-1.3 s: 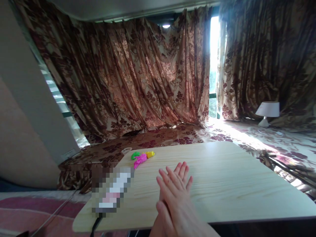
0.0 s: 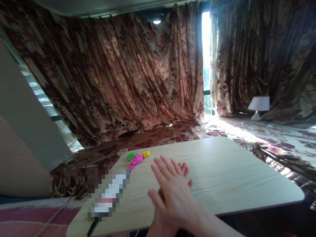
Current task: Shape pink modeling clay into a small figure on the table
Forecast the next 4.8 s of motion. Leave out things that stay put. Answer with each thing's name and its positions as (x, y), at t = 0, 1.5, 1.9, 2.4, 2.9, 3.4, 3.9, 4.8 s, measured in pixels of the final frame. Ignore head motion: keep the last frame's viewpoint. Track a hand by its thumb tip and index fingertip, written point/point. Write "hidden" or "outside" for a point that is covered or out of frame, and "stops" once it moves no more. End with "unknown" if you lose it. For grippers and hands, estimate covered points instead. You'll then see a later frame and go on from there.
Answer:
large lump of light pink clay: hidden (181, 184) (180, 185) (182, 186) (184, 185) (183, 186) (186, 185) (172, 189)
right hand: (157, 193)/(152, 170) (180, 190)/(175, 183) (178, 195)/(175, 184) (181, 191)/(174, 182) (185, 191)/(175, 182) (183, 189)/(178, 191) (183, 187)/(180, 188) (180, 180)/(173, 168)

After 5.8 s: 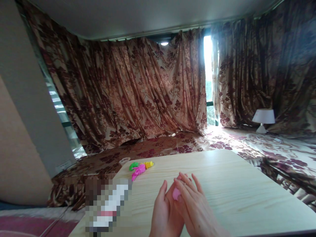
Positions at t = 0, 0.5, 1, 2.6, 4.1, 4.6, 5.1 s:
large lump of light pink clay: (176, 194) hidden hidden (164, 217) hidden hidden hidden
left hand: (172, 181)/(183, 174) (166, 185)/(175, 173) (170, 184)/(179, 172) (157, 186)/(170, 171) unknown
right hand: (180, 199)/(171, 183) (169, 209)/(159, 192) (160, 214)/(156, 188) (163, 213)/(155, 193) (156, 221)/(148, 196) (155, 217)/(152, 189) (168, 197)/(163, 176)

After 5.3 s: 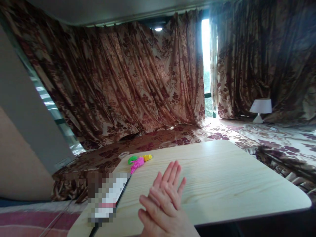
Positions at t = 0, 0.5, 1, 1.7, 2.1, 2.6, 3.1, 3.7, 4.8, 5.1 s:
right hand: (155, 212)/(141, 199) (159, 201)/(150, 180) (168, 182)/(166, 163) (188, 190)/(181, 187) (173, 172)/(170, 166) (164, 192)/(166, 179) (165, 197)/(164, 187) (163, 202)/(164, 186) (159, 226)/(161, 199) (162, 178)/(168, 167)

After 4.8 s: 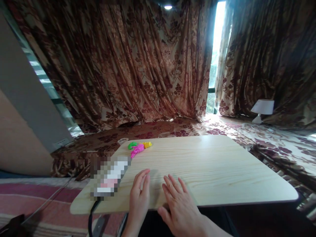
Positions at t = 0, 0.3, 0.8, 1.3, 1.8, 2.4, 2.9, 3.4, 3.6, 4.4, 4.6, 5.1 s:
right hand: (159, 203)/(161, 181) (163, 163)/(168, 154) (161, 188)/(163, 170) (165, 193)/(159, 179) (161, 170)/(162, 161) (160, 163)/(162, 157) (159, 177)/(160, 165) (157, 204)/(157, 182) (159, 173)/(161, 161) (160, 173)/(162, 162) (159, 200)/(157, 180) (160, 185)/(159, 171)

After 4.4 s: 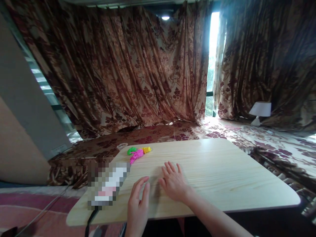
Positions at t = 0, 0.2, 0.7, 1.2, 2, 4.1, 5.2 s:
right hand: (161, 179)/(162, 168) (159, 208)/(158, 186) (161, 192)/(159, 178) (161, 174)/(162, 166) (160, 212)/(156, 191) (196, 223)/(189, 208) (191, 217)/(182, 205)

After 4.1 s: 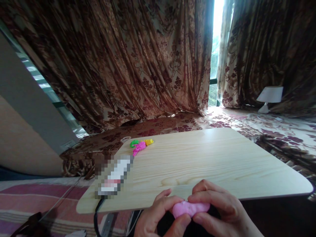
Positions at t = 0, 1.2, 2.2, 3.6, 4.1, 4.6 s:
large lump of light pink clay: (191, 209) (196, 203) (202, 208) hidden hidden hidden
small piece of light pink clay: hidden hidden (181, 212) hidden (147, 166) (147, 166)
right hand: (198, 218)/(189, 204) (193, 211)/(182, 200) (189, 217)/(189, 213) (195, 159)/(197, 176) (182, 170)/(174, 159) (172, 171)/(170, 153)

